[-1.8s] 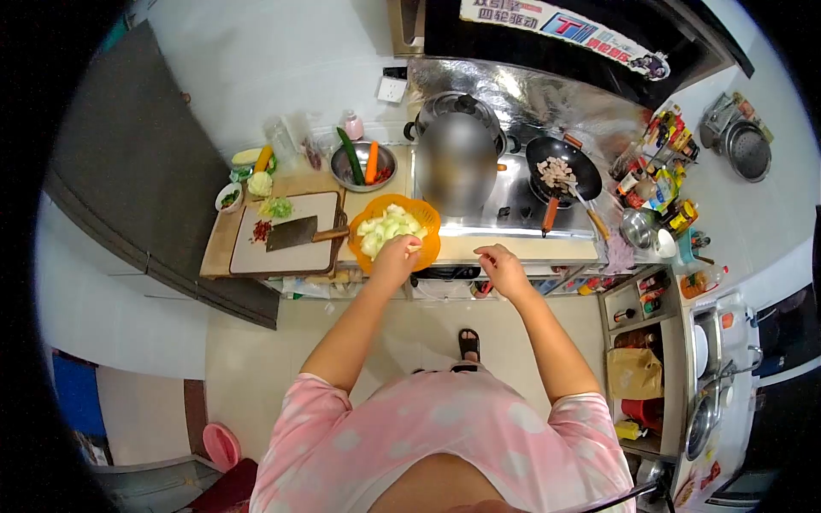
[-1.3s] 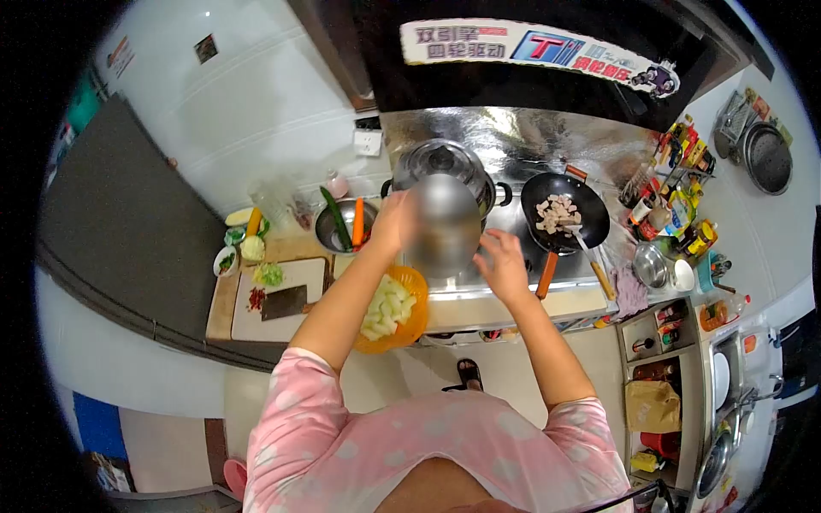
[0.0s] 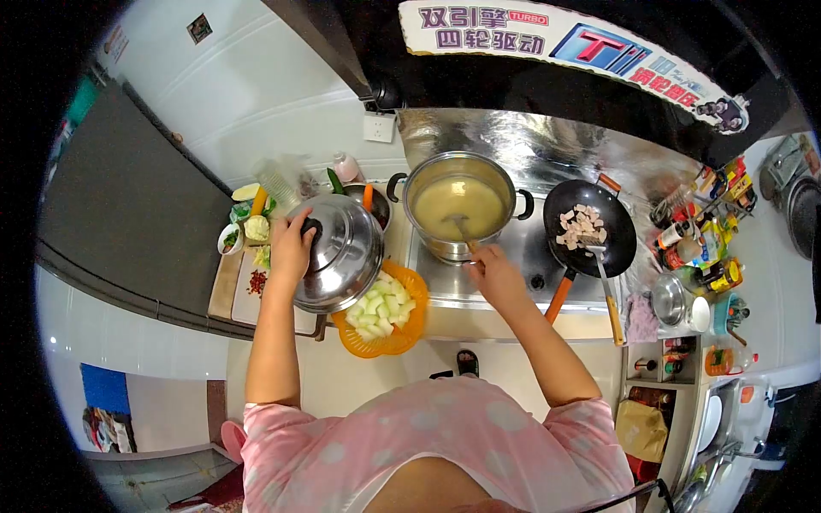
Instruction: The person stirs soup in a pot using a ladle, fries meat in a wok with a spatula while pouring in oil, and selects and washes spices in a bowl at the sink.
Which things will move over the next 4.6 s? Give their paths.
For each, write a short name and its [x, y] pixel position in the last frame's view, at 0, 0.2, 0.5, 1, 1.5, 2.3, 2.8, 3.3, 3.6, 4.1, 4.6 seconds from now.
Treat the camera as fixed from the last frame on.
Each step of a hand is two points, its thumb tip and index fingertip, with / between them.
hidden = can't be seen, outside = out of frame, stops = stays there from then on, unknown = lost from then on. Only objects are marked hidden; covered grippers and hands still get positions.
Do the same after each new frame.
steel pot lid with black knob: [333, 251] [331, 255] [335, 258] [342, 262] [341, 268] [393, 208] [457, 179] stops
ladle with wooden handle: [466, 236] [470, 227] [464, 207] [488, 195] [471, 225] [484, 220] [482, 244] [493, 253] stops
left hand: [312, 231]/[309, 210] [308, 238]/[303, 216] [311, 242]/[307, 221] [316, 247]/[312, 226] [318, 253]/[314, 233] [372, 189]/[371, 168] [459, 162]/[464, 143] [464, 173]/[468, 143] [429, 237]/[424, 211] [394, 282]/[388, 262] [385, 300]/[379, 280]
right hand: [474, 266]/[476, 258] [488, 245]/[491, 242] [478, 220]/[480, 219] [504, 204]/[506, 205] [475, 218]/[477, 226] [508, 247]/[504, 237] [491, 257]/[487, 251] [530, 232]/[521, 239] [504, 265]/[510, 260] [500, 274]/[507, 276] [508, 278]/[513, 274]

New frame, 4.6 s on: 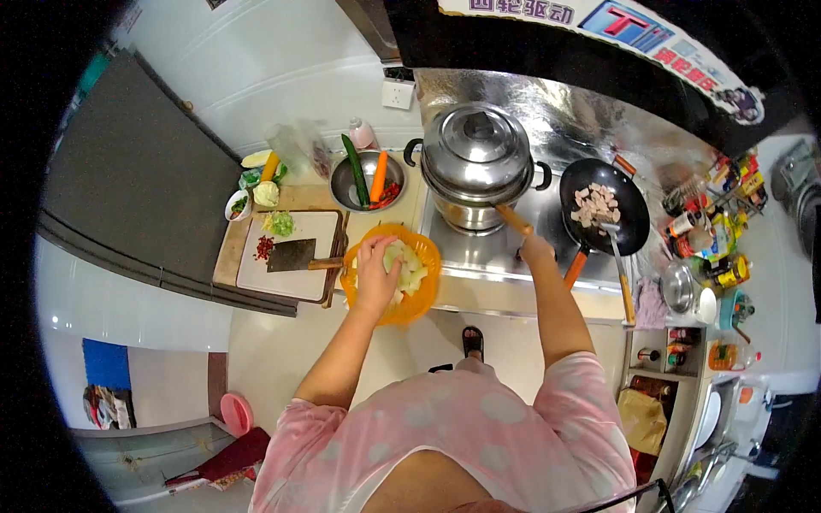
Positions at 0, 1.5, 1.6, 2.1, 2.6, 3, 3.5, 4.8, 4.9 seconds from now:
slotted metal spatula with wooden handle: [620, 263] [620, 263] [620, 263] [616, 262] [612, 242] [634, 231] [622, 232] [642, 205] [632, 200]
left hand: [399, 260]/[394, 239] [572, 347]/[579, 333] [572, 332]/[578, 317] [573, 289]/[571, 270] [580, 281]/[575, 269] stops
right hand: [522, 250]/[527, 247] [663, 335]/[664, 329] [663, 329]/[665, 321] [620, 308]/[632, 287] [621, 282]/[629, 258] [650, 263]/[651, 246] [646, 244]/[640, 236] [660, 217]/[668, 225] [649, 212]/[657, 223]

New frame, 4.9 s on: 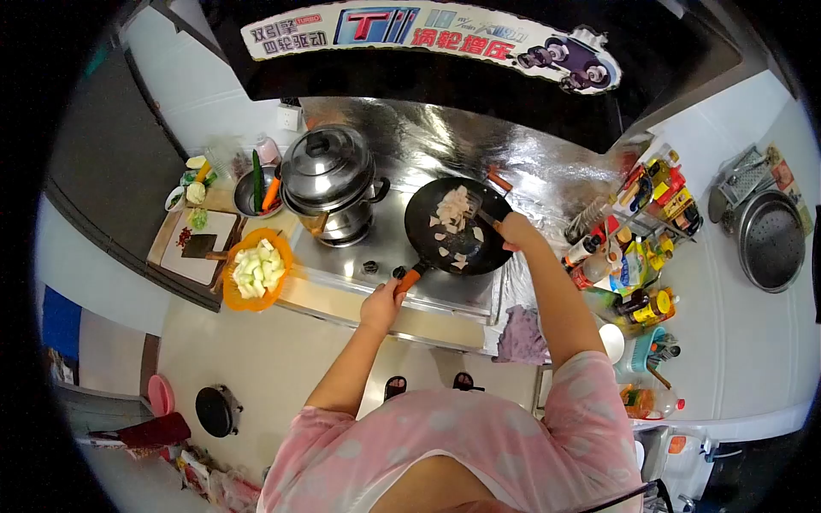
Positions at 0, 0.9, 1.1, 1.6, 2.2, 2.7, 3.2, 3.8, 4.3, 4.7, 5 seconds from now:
slotted metal spatula with wooden handle: [488, 217] [489, 245] [489, 232] [497, 259] [521, 235] [471, 227] [494, 273] [480, 252] [492, 251] [514, 227] [476, 214]
right hand: [493, 226]/[508, 239] [502, 260]/[501, 255] [495, 251]/[496, 242] [527, 276]/[520, 269] [535, 239]/[544, 253] [478, 237]/[480, 233] [526, 288]/[514, 282] [497, 276]/[490, 262] [520, 253]/[522, 253] [530, 232]/[537, 243] [489, 229]/[494, 237]

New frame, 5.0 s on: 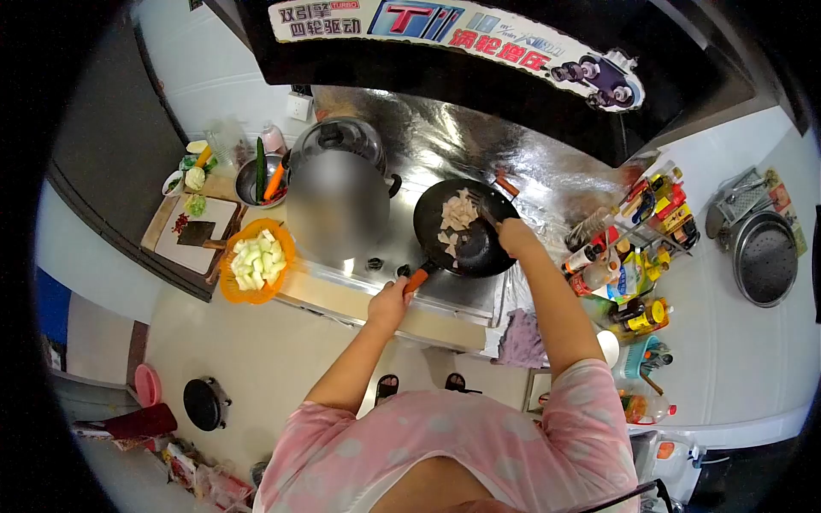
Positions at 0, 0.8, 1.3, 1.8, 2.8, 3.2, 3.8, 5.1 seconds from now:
slotted metal spatula with wooden handle: [489, 217] [496, 260] [492, 253] [503, 244] [475, 245] [500, 275] [500, 253] [513, 257]
right hand: [500, 233]/[503, 241] [515, 282]/[510, 274] [511, 276]/[504, 263] [527, 255]/[528, 253] [492, 270]/[488, 262] [536, 304]/[530, 294] [514, 285]/[513, 276] [542, 273]/[534, 271]

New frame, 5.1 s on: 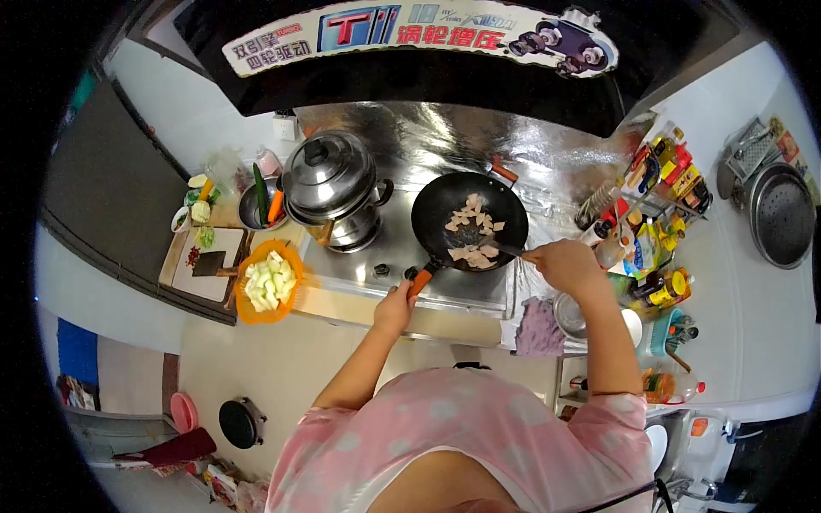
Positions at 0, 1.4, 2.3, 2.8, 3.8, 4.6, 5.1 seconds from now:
slotted metal spatula with wooden handle: [508, 249] [514, 219] [494, 249] [491, 237] [488, 234] [536, 236] [537, 249]
left hand: [415, 298]/[410, 285] [414, 299]/[408, 288] [413, 298]/[408, 286] [415, 297]/[409, 286] [414, 298]/[408, 286] [414, 298]/[409, 285] [491, 289]/[491, 276]
right hand: [539, 262]/[533, 260] [536, 233]/[543, 234] [528, 274]/[516, 257] [515, 258]/[507, 247] [506, 246]/[499, 240] [574, 261]/[574, 250] [590, 275]/[589, 267]

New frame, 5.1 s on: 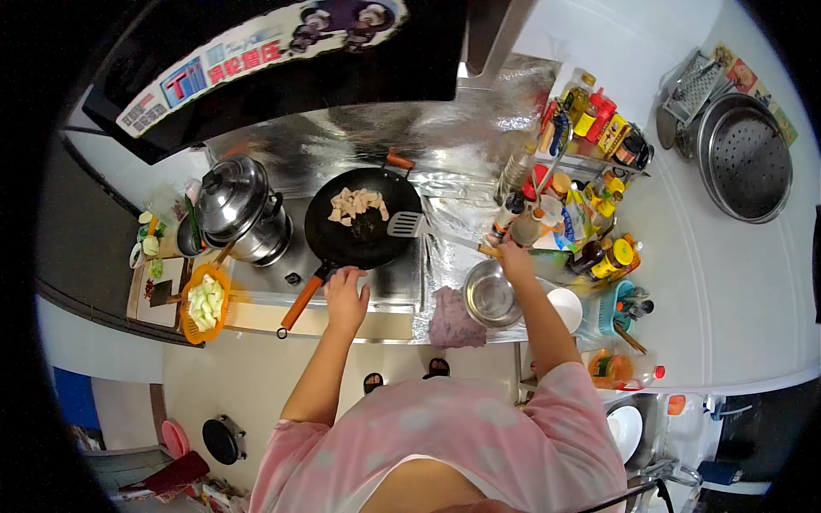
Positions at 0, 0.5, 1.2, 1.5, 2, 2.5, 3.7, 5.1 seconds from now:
cooking oil bottle with red cap: [622, 371] [622, 371] [622, 371] [622, 371] [621, 389] [576, 412] [409, 282] [407, 280]
left hand: [367, 288]/[363, 275] [385, 298]/[384, 289] [495, 326]/[494, 317] [522, 347]/[524, 336] [565, 383]/[568, 370] [602, 387]/[614, 380] [301, 293]/[293, 279] [303, 288]/[301, 278]
right hand: [500, 257]/[499, 248] [499, 249]/[496, 242] [578, 369]/[586, 362] [629, 390]/[641, 395] [626, 390]/[626, 393] [589, 408]/[590, 403] [373, 252]/[408, 261] [367, 252]/[406, 258]

